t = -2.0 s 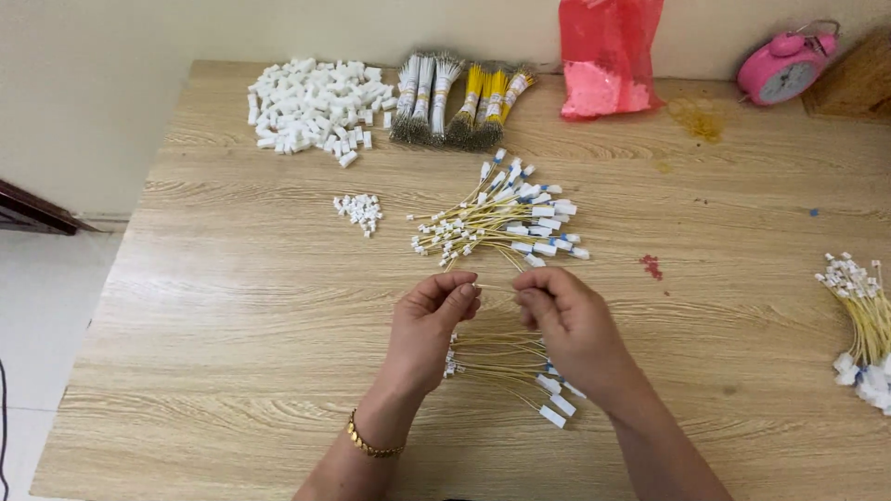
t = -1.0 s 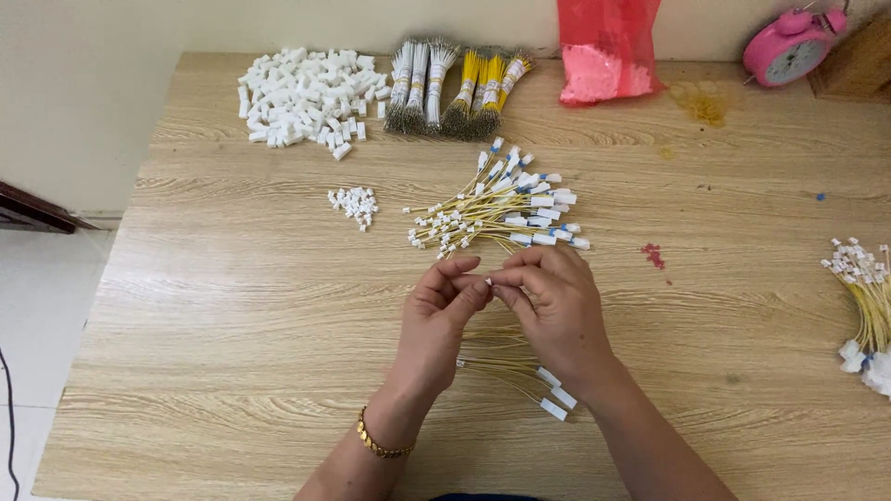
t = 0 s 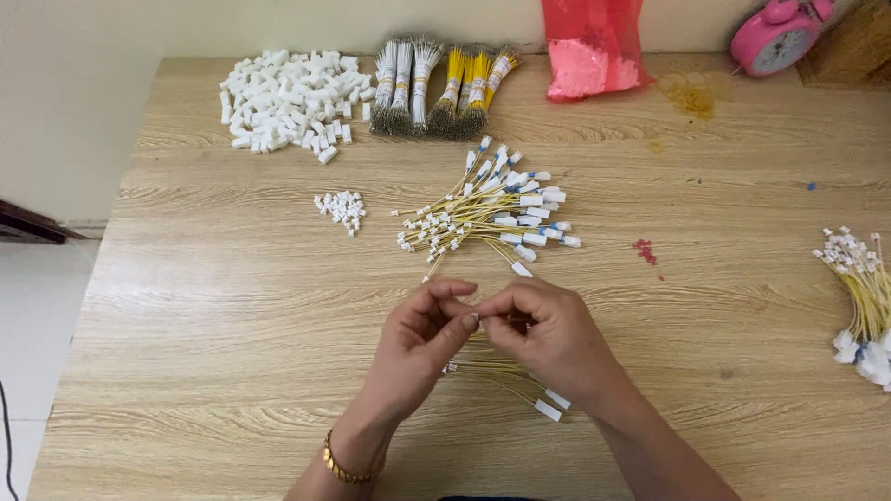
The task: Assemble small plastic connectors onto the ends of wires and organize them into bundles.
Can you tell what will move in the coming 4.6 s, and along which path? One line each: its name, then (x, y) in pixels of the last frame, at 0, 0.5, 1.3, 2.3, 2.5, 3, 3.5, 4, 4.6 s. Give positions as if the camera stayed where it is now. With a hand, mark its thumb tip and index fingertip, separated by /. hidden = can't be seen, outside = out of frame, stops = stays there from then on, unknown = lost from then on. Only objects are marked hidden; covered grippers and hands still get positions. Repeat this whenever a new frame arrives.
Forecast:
yellow wire with white connectors: hidden hidden (481, 235) (479, 291) (483, 296) (483, 299) (486, 299) (488, 306) (483, 312)
left hand: (469, 320)/(469, 288) (435, 296)/(433, 289) (456, 248)/(453, 239) (469, 296)/(468, 272) (473, 299)/(470, 273) (475, 303)/(471, 273) (469, 302)/(469, 270) (479, 309)/(478, 276) (474, 309)/(476, 280)
right hand: (488, 323)/(483, 316) (495, 337)/(494, 323) (661, 286)/(669, 284) (492, 295)/(489, 284) (491, 301)/(488, 290) (489, 304)/(492, 295) (498, 307)/(497, 298) (496, 317)/(497, 307) (494, 318)/(490, 308)

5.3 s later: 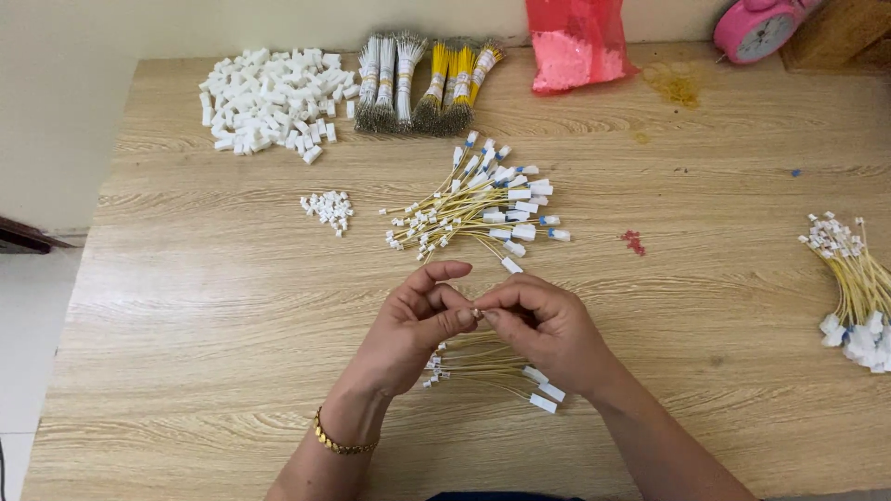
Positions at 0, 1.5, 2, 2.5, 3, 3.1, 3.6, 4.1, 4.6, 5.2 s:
yellow wire with white connectors: hidden (469, 230) (476, 245) (451, 273) (456, 288) (457, 290) (455, 290) (453, 315) (480, 334) (480, 334)
left hand: (463, 314)/(465, 270) (455, 237)/(445, 232) (436, 264)/(439, 254) (431, 266)/(436, 265) (444, 287)/(441, 271) (446, 290)/(443, 273) (451, 297)/(447, 278) (446, 315)/(443, 290) (410, 329)/(409, 322) (450, 237)/(447, 231)
right hand: (491, 320)/(480, 310) (641, 260)/(650, 260) (593, 262)/(592, 251) (464, 284)/(461, 275) (462, 293)/(462, 282) (462, 296)/(461, 286) (465, 305)/(464, 292) (465, 315)/(459, 308) (619, 261)/(625, 255) (644, 266)/(646, 257)

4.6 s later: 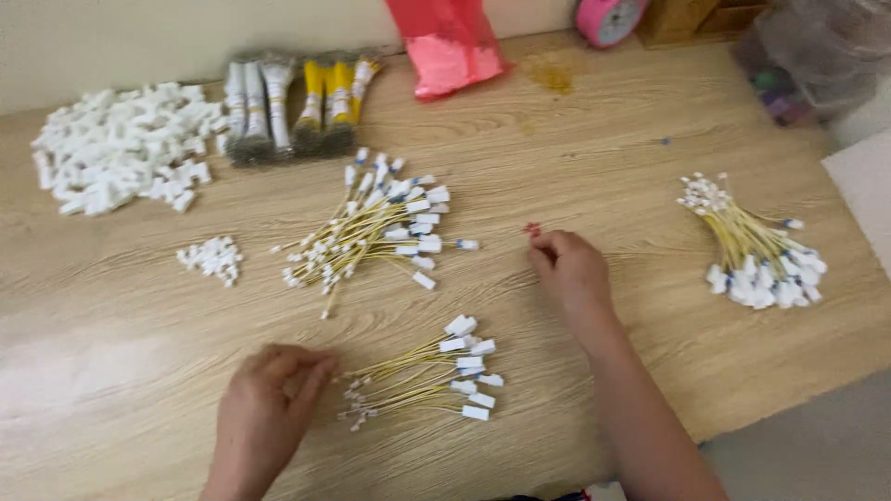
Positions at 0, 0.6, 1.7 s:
yellow wire with white connectors: hidden (380, 248) (376, 294)
left hand: (330, 369)/(328, 360) (357, 262)/(353, 256) (363, 300)/(367, 285)
right hand: (527, 254)/(532, 247) (551, 254)/(552, 245) (425, 299)/(411, 286)

